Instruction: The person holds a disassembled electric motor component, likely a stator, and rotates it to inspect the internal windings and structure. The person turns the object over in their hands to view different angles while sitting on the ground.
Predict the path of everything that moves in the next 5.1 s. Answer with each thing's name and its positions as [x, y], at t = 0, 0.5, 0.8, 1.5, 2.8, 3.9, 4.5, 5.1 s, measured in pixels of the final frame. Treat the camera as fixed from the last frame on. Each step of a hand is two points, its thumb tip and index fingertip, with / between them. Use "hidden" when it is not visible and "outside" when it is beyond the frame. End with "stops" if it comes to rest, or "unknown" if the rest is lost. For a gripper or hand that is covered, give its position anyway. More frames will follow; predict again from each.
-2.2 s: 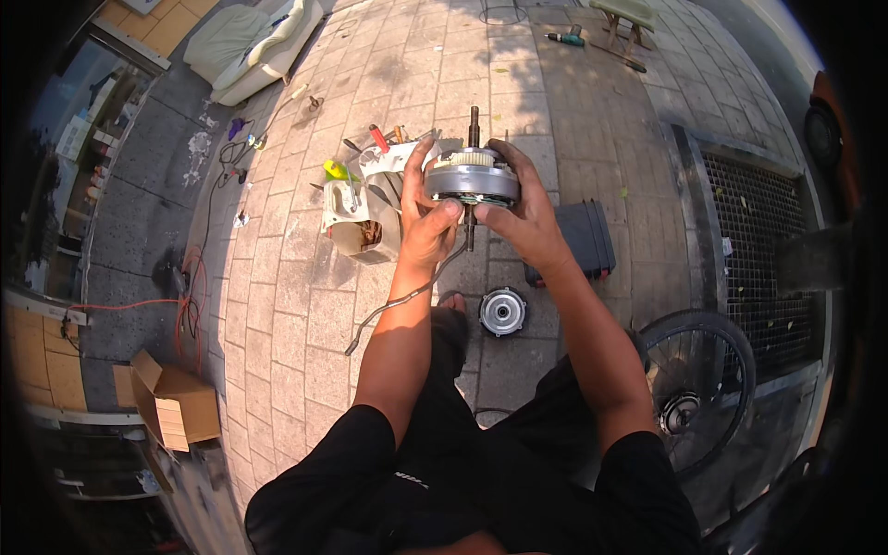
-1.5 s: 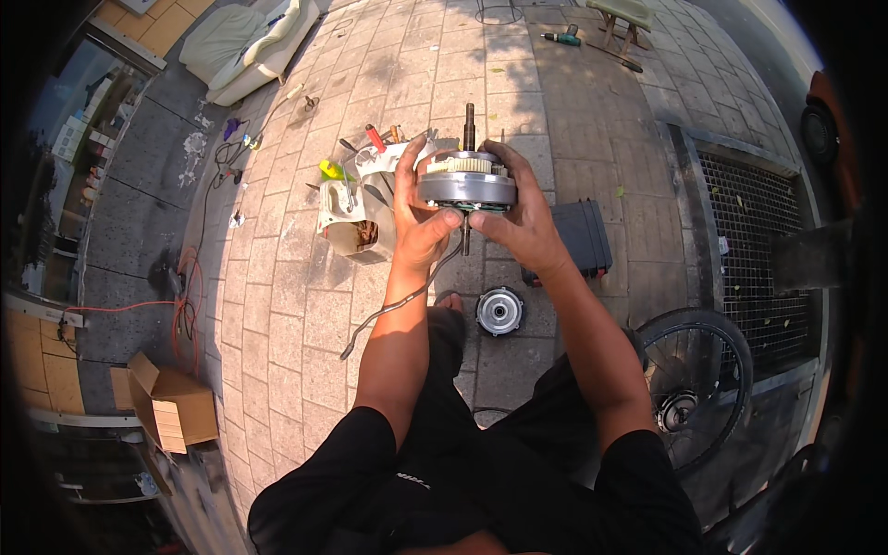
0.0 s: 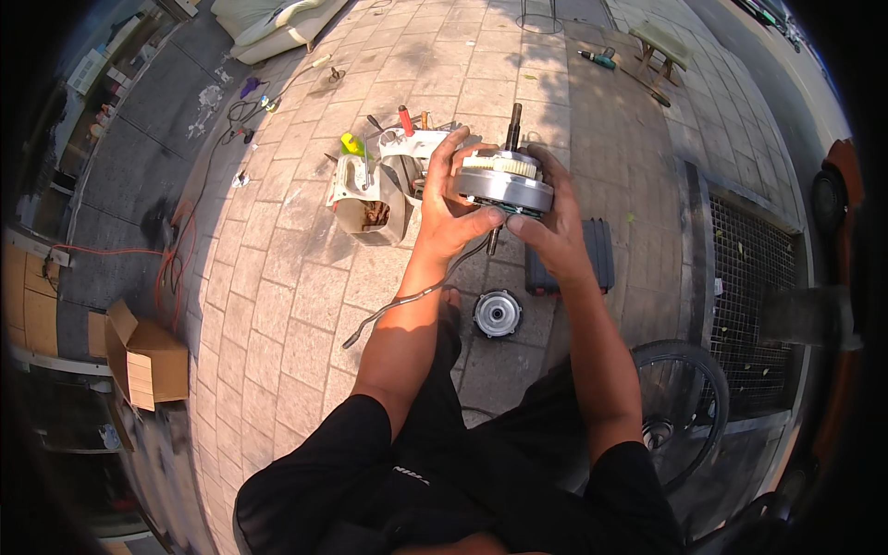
left hand: [501, 219]/[464, 130] [488, 215]/[461, 128] [473, 204]/[462, 130] [453, 190]/[466, 137] [457, 192]/[473, 138] [481, 167]/[499, 157] [486, 168]/[503, 158] [472, 164]/[495, 152]
right hand: [512, 222]/[534, 149] [497, 223]/[526, 151] [484, 217]/[529, 145] [483, 212]/[540, 150] [485, 212]/[540, 156] [535, 191]/[538, 167] [542, 193]/[542, 169] [528, 196]/[544, 167]

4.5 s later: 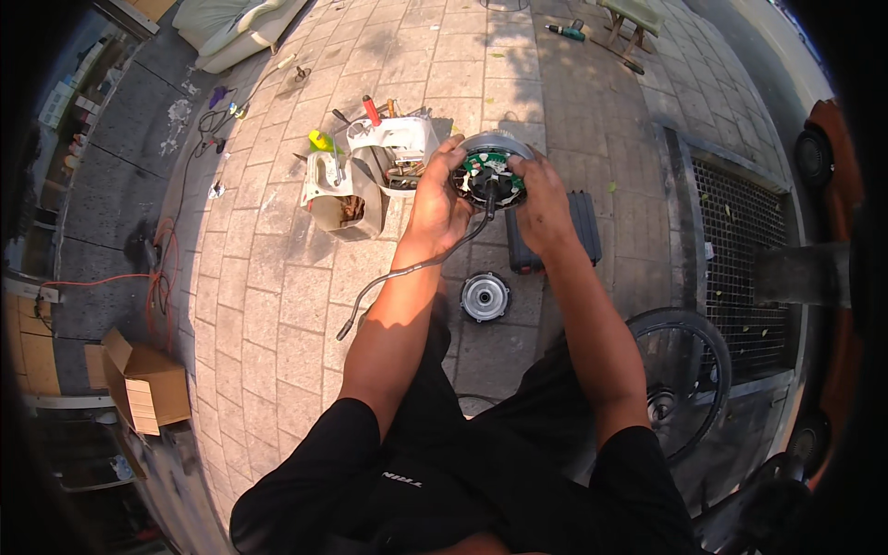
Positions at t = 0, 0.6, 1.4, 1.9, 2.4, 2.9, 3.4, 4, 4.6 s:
left hand: [452, 148]/[471, 137] [437, 146]/[461, 131] [431, 148]/[451, 123] [435, 148]/[454, 127] [434, 146]/[454, 125] [436, 146]/[456, 127] [441, 145]/[456, 130] stops
right hand: [514, 168]/[513, 144] [499, 173]/[515, 141] [481, 191]/[516, 134] [483, 190]/[516, 135] [484, 187]/[517, 136] [488, 183]/[518, 137] [494, 177]/[517, 138] [494, 174]/[513, 139] [501, 166]/[513, 142]

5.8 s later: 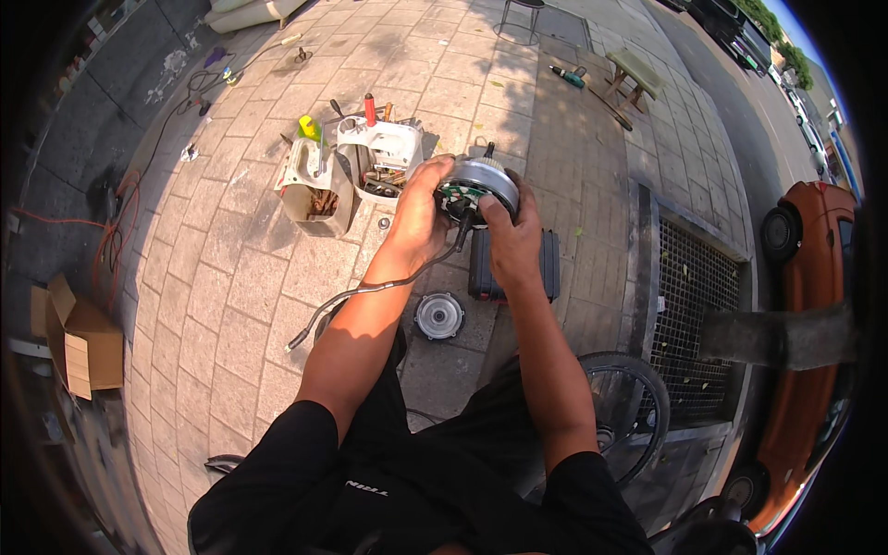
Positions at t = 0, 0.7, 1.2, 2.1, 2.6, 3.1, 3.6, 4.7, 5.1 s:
left hand: [440, 160]/[456, 159] [438, 159]/[455, 157] [441, 158]/[457, 159] [479, 216]/[456, 138] [478, 223]/[452, 135] [476, 227]/[450, 134] [467, 233]/[448, 130] [441, 218]/[449, 131] [423, 207]/[443, 134]
right hand: [487, 196]/[503, 173] [485, 197]/[503, 173] [494, 194]/[503, 174] [496, 217]/[523, 161] [490, 223]/[522, 163] [486, 225]/[518, 162] [474, 231]/[518, 162] stops

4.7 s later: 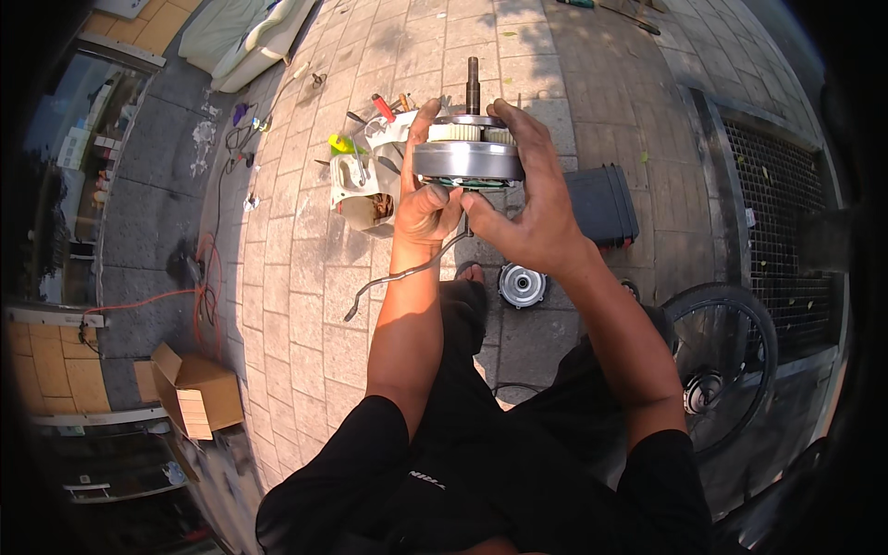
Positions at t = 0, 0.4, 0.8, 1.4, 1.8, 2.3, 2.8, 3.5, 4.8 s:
silver hub motor core with axle and cable: [468, 157] [464, 156] [473, 144] [490, 153] [494, 160] [497, 155] [497, 148] [486, 161] [488, 156]
left hand: [442, 195]/[439, 104] [421, 191]/[435, 109] [425, 155]/[461, 124] [457, 138]/[490, 130] [463, 135]/[490, 132] [462, 134]/[493, 131] [423, 131]/[473, 113] [412, 132]/[458, 107] [427, 134]/[464, 110]
right hand: [474, 200]/[504, 108] [480, 198]/[498, 111] [502, 181]/[501, 106] [522, 150]/[513, 117] [522, 144]/[518, 124] [521, 146]/[517, 120] [498, 174]/[531, 101] [485, 206]/[513, 117] [488, 201]/[512, 120]

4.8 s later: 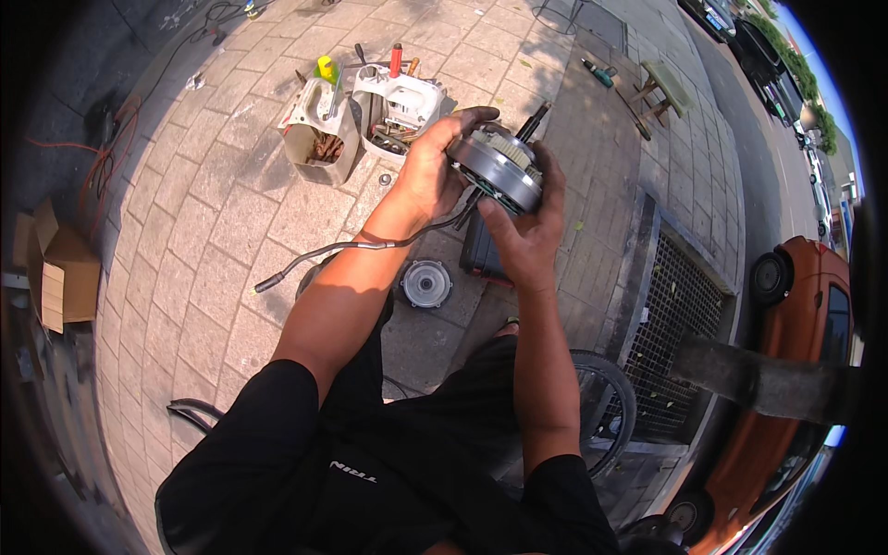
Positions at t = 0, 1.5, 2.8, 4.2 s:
silver hub motor core with axle and cable: [498, 166] [504, 167] [481, 165] [472, 159]
left hand: [457, 114]/[496, 114] [468, 120]/[494, 116] [443, 121]/[483, 127] [428, 119]/[471, 122]
right hand: [481, 205]/[536, 149] [502, 196]/[544, 148] [474, 196]/[536, 137] [482, 202]/[525, 136]

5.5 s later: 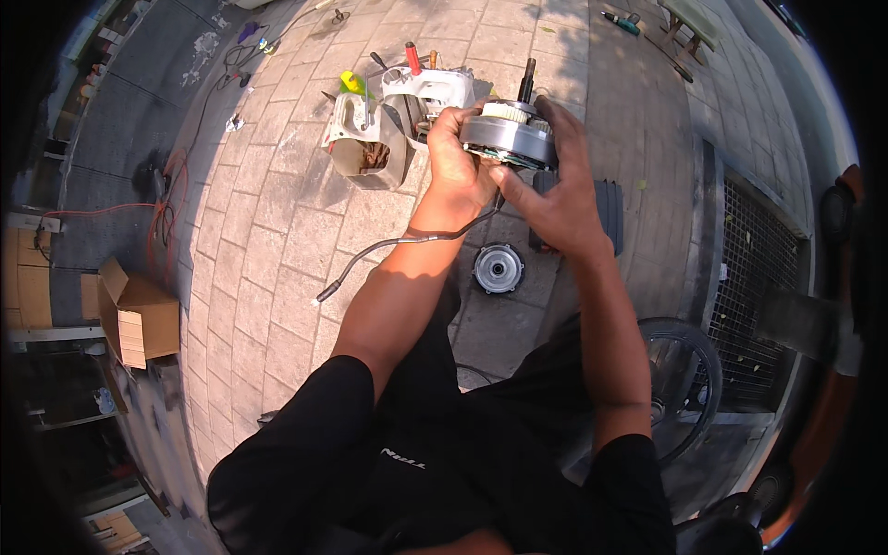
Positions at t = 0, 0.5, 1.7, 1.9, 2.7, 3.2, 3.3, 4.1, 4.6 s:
silver hub motor core with axle and cable: [509, 139] [511, 142] [512, 142] [512, 143] [511, 144] [531, 137] [531, 139] [525, 143] [519, 139]
right hand: [498, 177]/[542, 101] [503, 177]/[547, 104] [504, 177]/[544, 107] [504, 178]/[546, 107] [508, 178]/[545, 109] [547, 137]/[554, 114] [556, 133]/[550, 117] [572, 135]/[534, 119] [570, 131]/[534, 122]

